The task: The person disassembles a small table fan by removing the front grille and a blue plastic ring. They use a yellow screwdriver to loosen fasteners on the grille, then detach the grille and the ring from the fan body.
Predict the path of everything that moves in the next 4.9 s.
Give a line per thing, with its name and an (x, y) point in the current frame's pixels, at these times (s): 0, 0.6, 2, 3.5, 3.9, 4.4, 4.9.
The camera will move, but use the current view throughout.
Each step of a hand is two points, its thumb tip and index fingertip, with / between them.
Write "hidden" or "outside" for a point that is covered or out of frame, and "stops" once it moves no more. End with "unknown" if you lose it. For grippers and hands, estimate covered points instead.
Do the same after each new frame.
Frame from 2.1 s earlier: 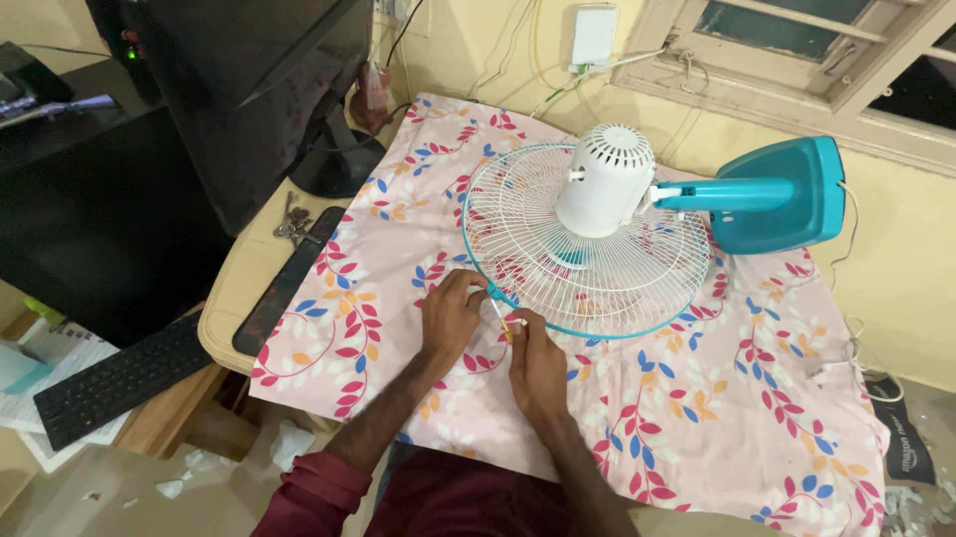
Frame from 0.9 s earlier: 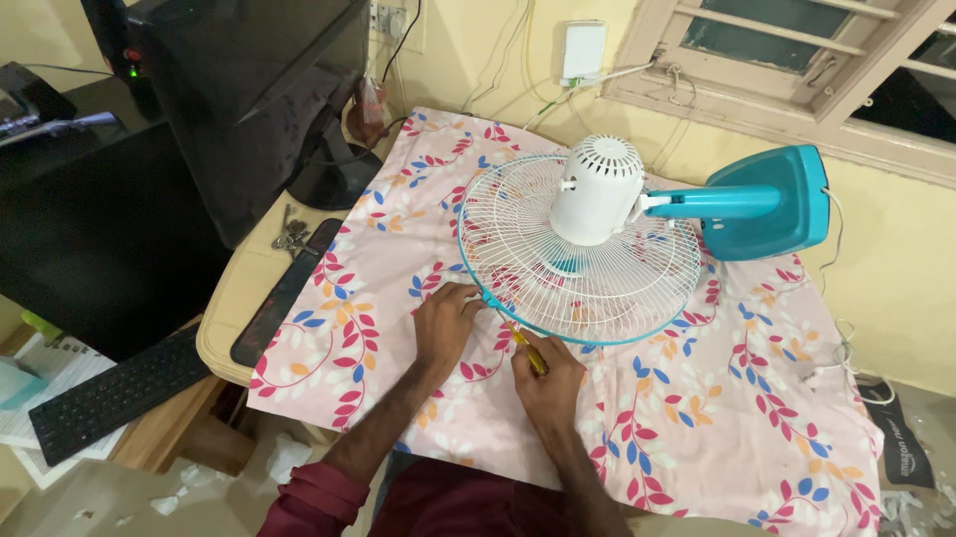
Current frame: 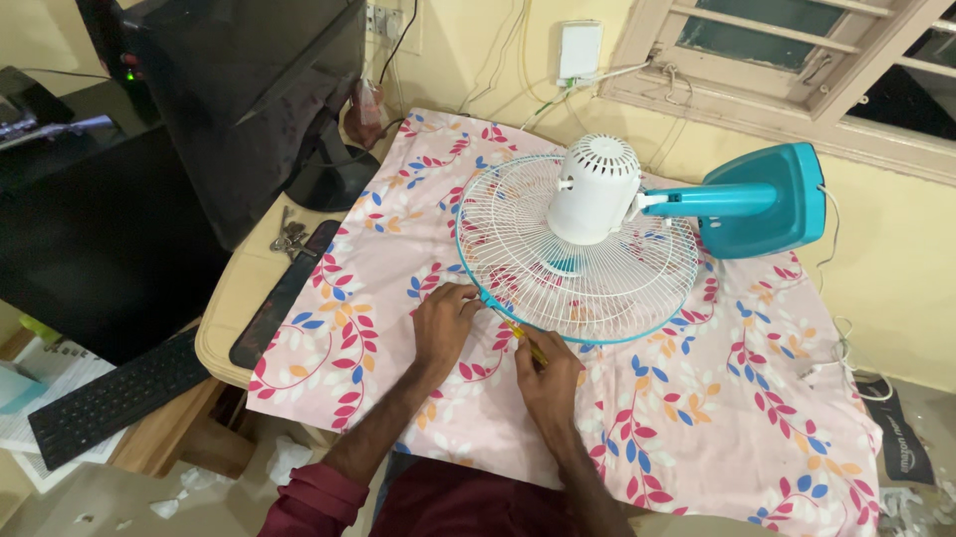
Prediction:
right hand: (524, 341)/(523, 321) (525, 339)/(529, 322) (516, 342)/(525, 321) (512, 339)/(519, 324) (507, 342)/(513, 323) (511, 339)/(511, 323) (511, 349)/(502, 337)

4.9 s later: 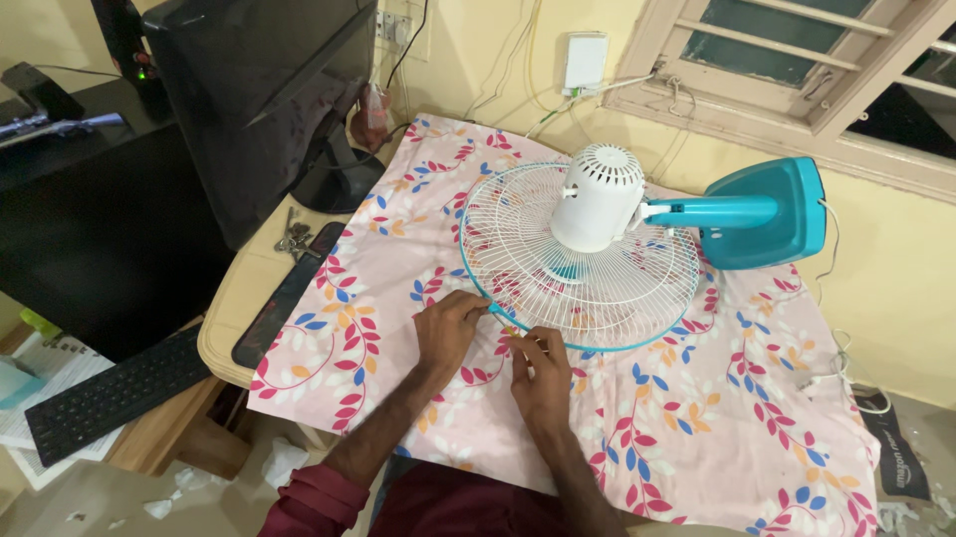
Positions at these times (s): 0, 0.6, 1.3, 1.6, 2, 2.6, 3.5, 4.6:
right hand: (515, 353)/(507, 341) (529, 351)/(532, 329) (514, 354)/(517, 339) (512, 352)/(516, 338) (517, 349)/(518, 336) (529, 353)/(521, 328) (533, 352)/(532, 331) (542, 362)/(549, 345)

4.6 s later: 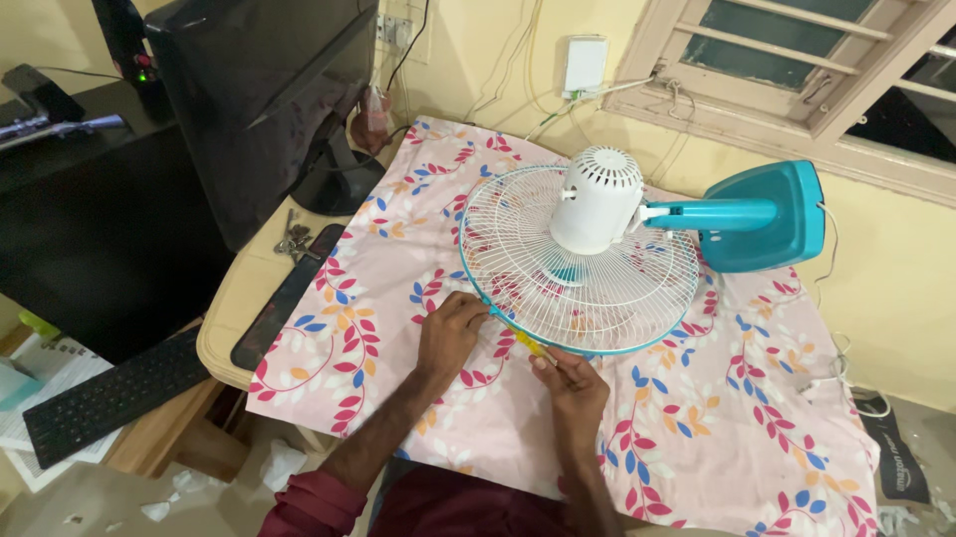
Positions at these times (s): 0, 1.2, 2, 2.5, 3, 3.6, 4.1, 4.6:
yellow screwdriver: (527, 343) (531, 344) (529, 345) (529, 345) (520, 347) (522, 358) (549, 355) (556, 356)
blue plastic ring: (574, 351) (574, 351) (574, 351) (574, 351) (574, 351) (574, 351) (574, 351) (536, 350)
right hand: (542, 364)/(548, 347) (549, 362)/(549, 347) (546, 368)/(549, 354) (547, 366)/(552, 351) (531, 380)/(536, 359) (535, 374)/(535, 347) (575, 376)/(567, 349) (569, 381)/(571, 357)

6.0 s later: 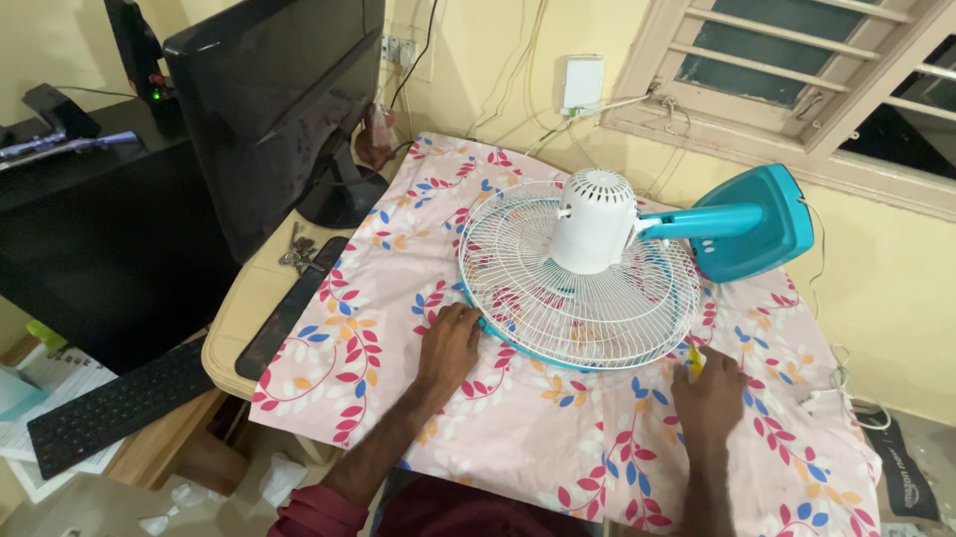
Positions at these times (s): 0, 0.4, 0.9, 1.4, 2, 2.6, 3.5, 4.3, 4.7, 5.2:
white and teal table fan body: (627, 228) (627, 228) (627, 228) (627, 219) (629, 223) (697, 179) (800, 233) (790, 230) stops
white front grille with teal hub: (565, 280) (565, 280) (565, 280) (565, 280) (565, 280) (565, 280) (565, 280) (550, 277) (541, 271) (540, 264)
blue plastic ring: (559, 364) (556, 365) (557, 365) (552, 364) (545, 363) (538, 366) (529, 365) stops
left hand: (475, 332)/(480, 314) (480, 335)/(478, 308) (493, 316)/(486, 306) (495, 328)/(480, 307) (494, 331)/(480, 308) (495, 330)/(478, 306) (492, 324)/(475, 304) (490, 325)/(474, 304) (490, 310)/(460, 285) (488, 319)/(456, 274)
right hand: (678, 367)/(702, 349) (658, 351)/(675, 331) (703, 334)/(723, 314) (671, 239)/(665, 202) (649, 237)/(667, 213) (699, 200)/(731, 190) (822, 222)/(859, 224) (626, 301)/(634, 289) (611, 310)/(621, 296) (589, 320)/(599, 300)

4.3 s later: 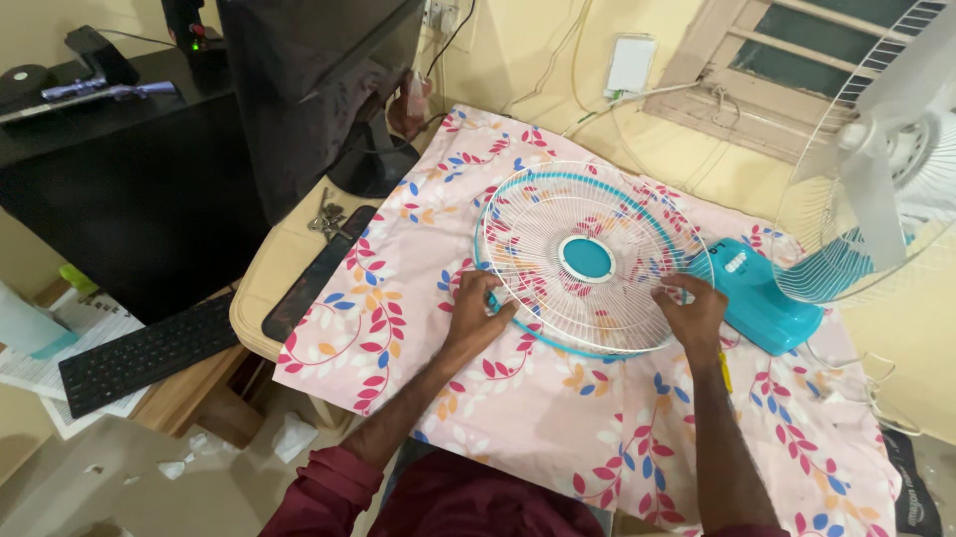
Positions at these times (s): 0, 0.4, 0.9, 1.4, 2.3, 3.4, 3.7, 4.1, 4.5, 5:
white front grille with teal hub: (586, 260) (577, 253) (579, 246) (580, 240) (587, 223) (596, 226) (595, 232) stops
blue plastic ring: (571, 351) (570, 348) (570, 344) (569, 344) (499, 340) (557, 281) (598, 297) (621, 311) (625, 317) (596, 316)
left hand: (514, 305)/(499, 282) (515, 289)/(486, 261) (512, 298)/(483, 250) (506, 324)/(504, 301) (369, 268)/(385, 286) (428, 236)/(426, 254) (533, 247)/(519, 272) (576, 298)/(556, 290) (575, 321)/(567, 298) (556, 313)/(572, 300)
right hand: (655, 290)/(665, 278) (638, 299)/(650, 284) (618, 307)/(630, 287) (615, 324)/(626, 313) (626, 311)/(634, 293) (628, 313)/(636, 299) (631, 325)/(637, 307) (678, 314)/(669, 292) (693, 301)/(683, 296) (699, 294)/(705, 287)

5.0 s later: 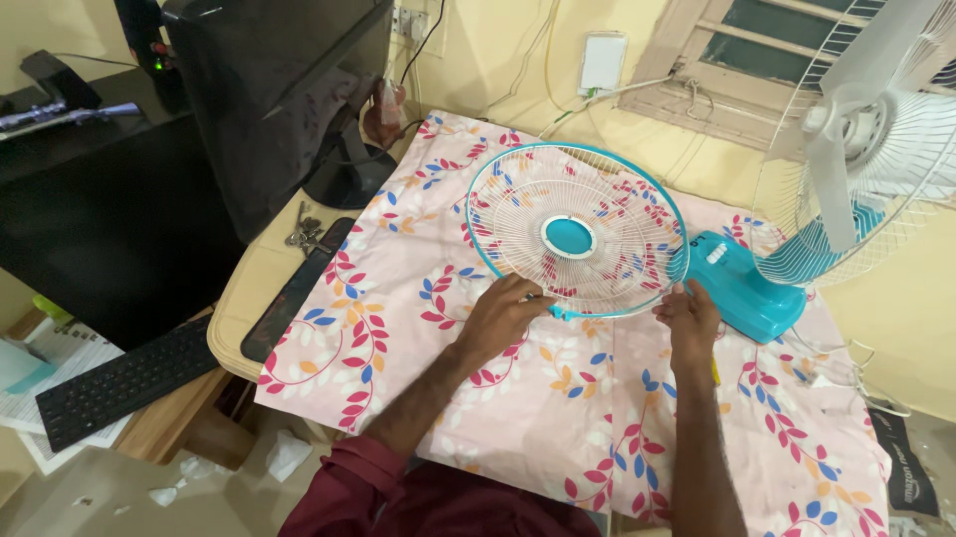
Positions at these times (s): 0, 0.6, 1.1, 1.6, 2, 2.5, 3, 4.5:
left hand: (537, 314)/(551, 300) (545, 319)/(555, 311) (541, 319)/(558, 311) (540, 320)/(559, 311) (546, 324)/(561, 311) (549, 326)/(559, 318) (548, 328)/(552, 323) (556, 323)/(559, 309)
right hand: (677, 287)/(682, 280) (591, 322)/(588, 308) (584, 323)/(584, 307) stops

